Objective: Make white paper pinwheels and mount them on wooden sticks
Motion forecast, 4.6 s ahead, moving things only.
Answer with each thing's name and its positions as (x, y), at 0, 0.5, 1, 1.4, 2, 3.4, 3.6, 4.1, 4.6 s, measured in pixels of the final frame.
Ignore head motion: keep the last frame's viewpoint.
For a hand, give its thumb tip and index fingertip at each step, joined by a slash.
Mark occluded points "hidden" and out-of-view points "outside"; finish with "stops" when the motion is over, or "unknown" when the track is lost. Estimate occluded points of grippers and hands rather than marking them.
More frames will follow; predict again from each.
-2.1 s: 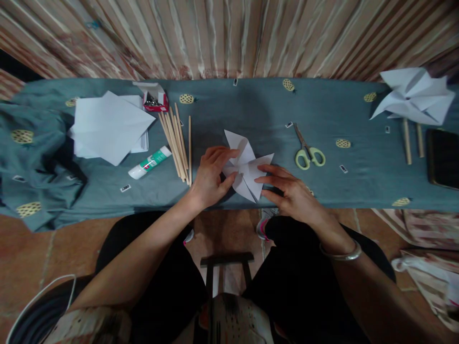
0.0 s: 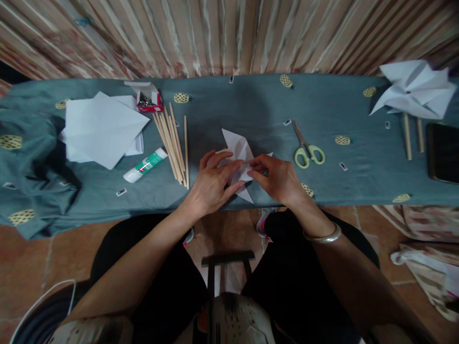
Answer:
left hand: (245, 183)/(245, 165) (241, 180)/(240, 161) (241, 179)/(240, 162) (243, 183)/(243, 164) (248, 181)/(249, 172) (242, 167)/(244, 163) (232, 160)/(236, 158) (222, 175)/(224, 179) (221, 183)/(220, 174)
right hand: (249, 173)/(248, 168) (249, 172)/(247, 168) (249, 172)/(248, 168) (249, 172)/(248, 167) (248, 172)/(246, 168) (259, 151)/(252, 147) (259, 152)/(255, 144) (241, 154)/(245, 139) (247, 153)/(249, 138)

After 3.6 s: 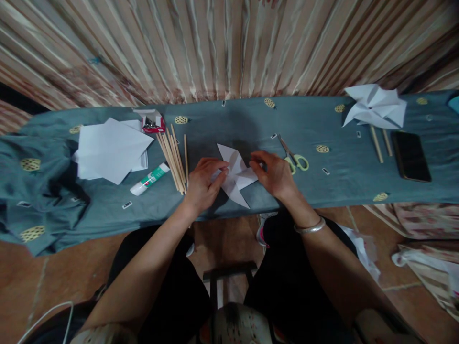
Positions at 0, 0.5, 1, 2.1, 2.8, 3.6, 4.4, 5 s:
left hand: (228, 171)/(231, 169) (220, 185)/(222, 188) (219, 191)/(218, 184) (227, 194)/(227, 178) (236, 194)/(240, 176) (241, 197)/(246, 181) (243, 197)/(248, 183) (242, 197)/(244, 181)
right hand: (251, 163)/(248, 156) (236, 166)/(239, 152) (241, 165)/(242, 151) (259, 189)/(254, 180) (249, 174)/(246, 173) (250, 172)/(247, 174) stops

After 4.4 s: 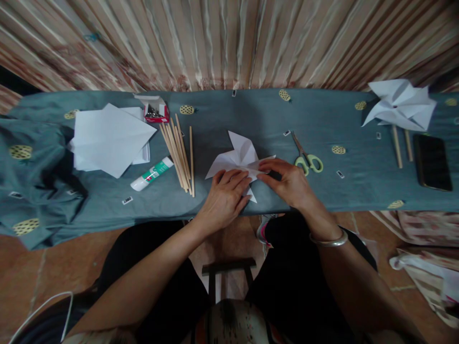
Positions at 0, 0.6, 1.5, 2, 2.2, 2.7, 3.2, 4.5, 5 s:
left hand: (251, 198)/(257, 182) (251, 197)/(252, 180) (251, 195)/(250, 175) (250, 194)/(249, 172) (249, 193)/(248, 172) (247, 195)/(247, 174) (248, 196)/(247, 176) stops
right hand: (259, 174)/(256, 173) (260, 171)/(259, 175) (259, 170)/(258, 174) (259, 170)/(256, 174) (259, 164)/(258, 160) (246, 162)/(248, 157) (243, 164)/(249, 164) (244, 164)/(245, 165) (245, 164)/(243, 164)

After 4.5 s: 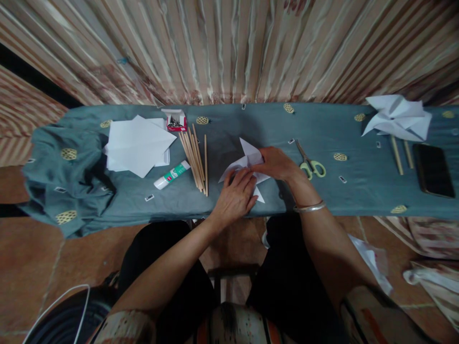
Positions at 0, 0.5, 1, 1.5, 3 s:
white paper pinwheel: (248, 165) (249, 165) (251, 164) (258, 158) (235, 165)
left hand: (258, 197)/(256, 180) (258, 197)/(257, 180) (258, 195)/(261, 179) (247, 171)/(242, 161) (238, 168)/(234, 167)
right hand: (253, 168)/(253, 168) (254, 167)/(252, 167) (255, 166)/(255, 167) (260, 158)/(262, 154) (236, 167)/(238, 160)

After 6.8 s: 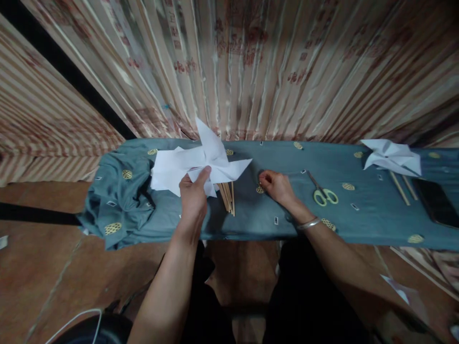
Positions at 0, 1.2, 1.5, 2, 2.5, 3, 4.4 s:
white paper pinwheel: (210, 165) (247, 167) (247, 167) (247, 167) (246, 167) (246, 168) (253, 171)
left hand: (212, 166)/(206, 167) (249, 168)/(245, 168) (249, 168)/(244, 169) (247, 168)/(243, 170) (246, 168)/(242, 170) (246, 171)/(244, 173) (253, 174)/(251, 175)
right hand: (259, 179)/(256, 181) (269, 189)/(264, 190) (266, 189)/(263, 192) (270, 186)/(265, 186) (262, 189)/(256, 190) (261, 193)/(257, 196) (269, 201)/(268, 196)

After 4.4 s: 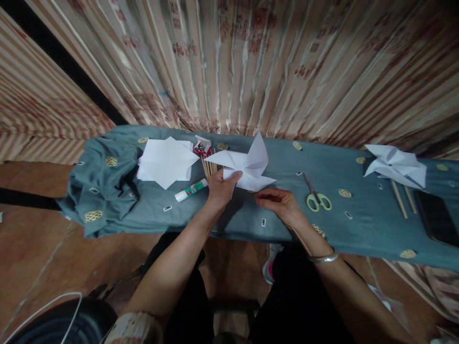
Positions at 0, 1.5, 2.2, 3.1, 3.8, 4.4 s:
white paper pinwheel: (243, 169) (253, 174) (254, 177) stops
small metal thumbtack: (256, 198) (255, 179) (257, 182) stops
left hand: (243, 172)/(241, 173) (254, 178)/(252, 180) (253, 181)/(253, 182) (253, 184)/(254, 184) (253, 186)/(252, 189) (256, 187)/(252, 188)
right hand: (256, 202)/(256, 197) (257, 183)/(259, 181) (256, 185)/(258, 183) (256, 188)/(258, 187) stops

